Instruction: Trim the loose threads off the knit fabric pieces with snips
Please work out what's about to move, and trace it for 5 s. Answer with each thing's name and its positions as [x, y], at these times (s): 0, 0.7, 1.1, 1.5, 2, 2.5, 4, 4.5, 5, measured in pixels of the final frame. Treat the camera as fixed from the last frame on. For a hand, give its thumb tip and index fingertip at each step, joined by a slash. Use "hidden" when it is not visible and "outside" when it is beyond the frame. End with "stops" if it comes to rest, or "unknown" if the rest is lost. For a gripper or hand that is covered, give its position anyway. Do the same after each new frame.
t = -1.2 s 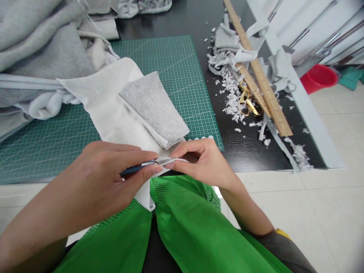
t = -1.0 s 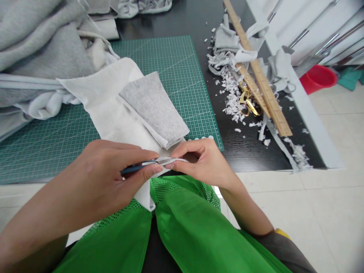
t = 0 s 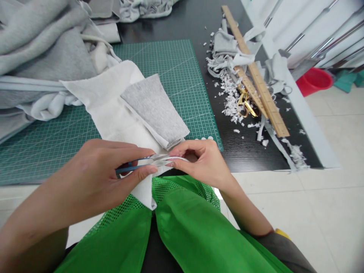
blue-handled thread snips: [140, 165] [141, 168] [142, 172] [146, 172] [149, 171] [149, 174] [153, 169] [153, 168] [154, 166]
left hand: [151, 171]/[157, 161] [156, 175]/[163, 165] [158, 179]/[164, 163] [161, 173]/[162, 166] [162, 174]/[164, 165] [164, 175]/[165, 162] [164, 171]/[166, 165] [165, 170]/[164, 172] [165, 169]/[172, 162]
right hand: [165, 165]/[168, 159] [179, 168]/[177, 169] [175, 165]/[175, 165] [176, 164]/[176, 166] [177, 162]/[178, 165] [177, 163]/[178, 165] [176, 165]/[179, 165] stops

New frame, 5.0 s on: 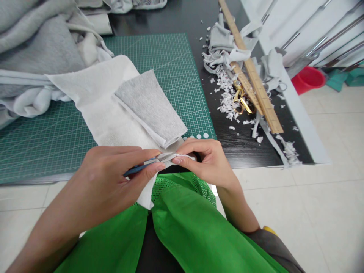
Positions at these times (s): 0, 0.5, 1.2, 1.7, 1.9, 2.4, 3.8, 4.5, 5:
blue-handled thread snips: [147, 163] [148, 160] [148, 158] [149, 156] [149, 156] [152, 156] [154, 159] [153, 160] [157, 159]
left hand: [159, 167]/[165, 159] [161, 165]/[165, 159] [161, 163]/[165, 156] [160, 163]/[164, 151] [159, 161]/[165, 152] [163, 163]/[168, 159] [166, 164]/[170, 157] [163, 166]/[167, 159] [166, 165]/[166, 162]

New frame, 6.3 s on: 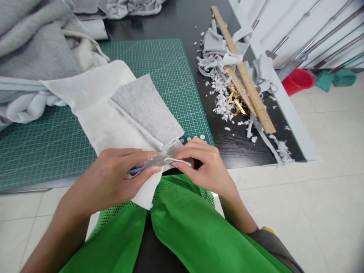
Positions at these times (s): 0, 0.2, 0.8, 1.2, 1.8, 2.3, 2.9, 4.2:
blue-handled thread snips: [147, 165] [147, 166] [151, 170] [152, 170] [155, 170] [157, 168] [158, 165] [164, 161]
white fleece-backed knit fabric piece: [110, 121] [111, 122] [111, 123] [112, 123] [113, 124] [113, 124] [113, 123] [118, 124]
left hand: [157, 169]/[159, 161] [157, 170]/[159, 163] [160, 174]/[164, 163] [160, 176]/[162, 164] [163, 173]/[167, 162] [164, 171]/[166, 161] [166, 169]/[167, 160] [169, 166]/[173, 159]
right hand: [174, 163]/[175, 164] [182, 166]/[176, 166] [178, 164]/[175, 165] [177, 164]/[175, 166] [178, 162]/[176, 165] stops

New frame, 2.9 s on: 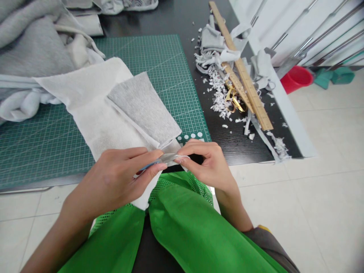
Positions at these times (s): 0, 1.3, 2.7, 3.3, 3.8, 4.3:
blue-handled thread snips: [154, 163] [160, 158] [157, 158] [158, 158] stops
left hand: [161, 167]/[163, 158] [164, 163]/[169, 156] [163, 163]/[168, 155] [165, 163]/[168, 156] [165, 164]/[170, 155] [166, 161]/[171, 154]

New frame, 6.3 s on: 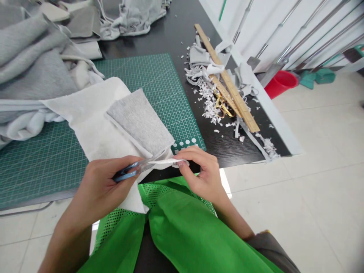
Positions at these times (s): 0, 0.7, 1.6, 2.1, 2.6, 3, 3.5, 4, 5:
blue-handled thread snips: [134, 170] [136, 180] [153, 179] [154, 179] [154, 178] [156, 176] [160, 172] stops
left hand: [139, 171]/[146, 167] [146, 186]/[154, 164] [157, 184]/[163, 169] [155, 184]/[161, 168] [155, 182]/[162, 167] [156, 179]/[162, 165] [159, 176]/[164, 166] stops
right hand: [180, 162]/[172, 162] [169, 168]/[165, 167] [171, 167]/[165, 169] stops

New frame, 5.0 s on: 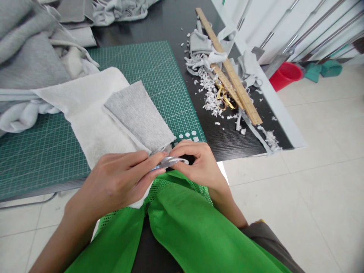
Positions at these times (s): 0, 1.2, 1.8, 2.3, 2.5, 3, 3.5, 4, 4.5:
blue-handled thread snips: [159, 166] [162, 164] [163, 162] [163, 162] [162, 162] [151, 161] stops
left hand: [157, 170]/[165, 157] [159, 168]/[167, 157] [158, 168]/[166, 156] [157, 168]/[164, 158] [156, 167]/[164, 156] [151, 164]/[160, 155] [153, 166]/[160, 155] [154, 167]/[161, 158] [156, 167]/[163, 158]

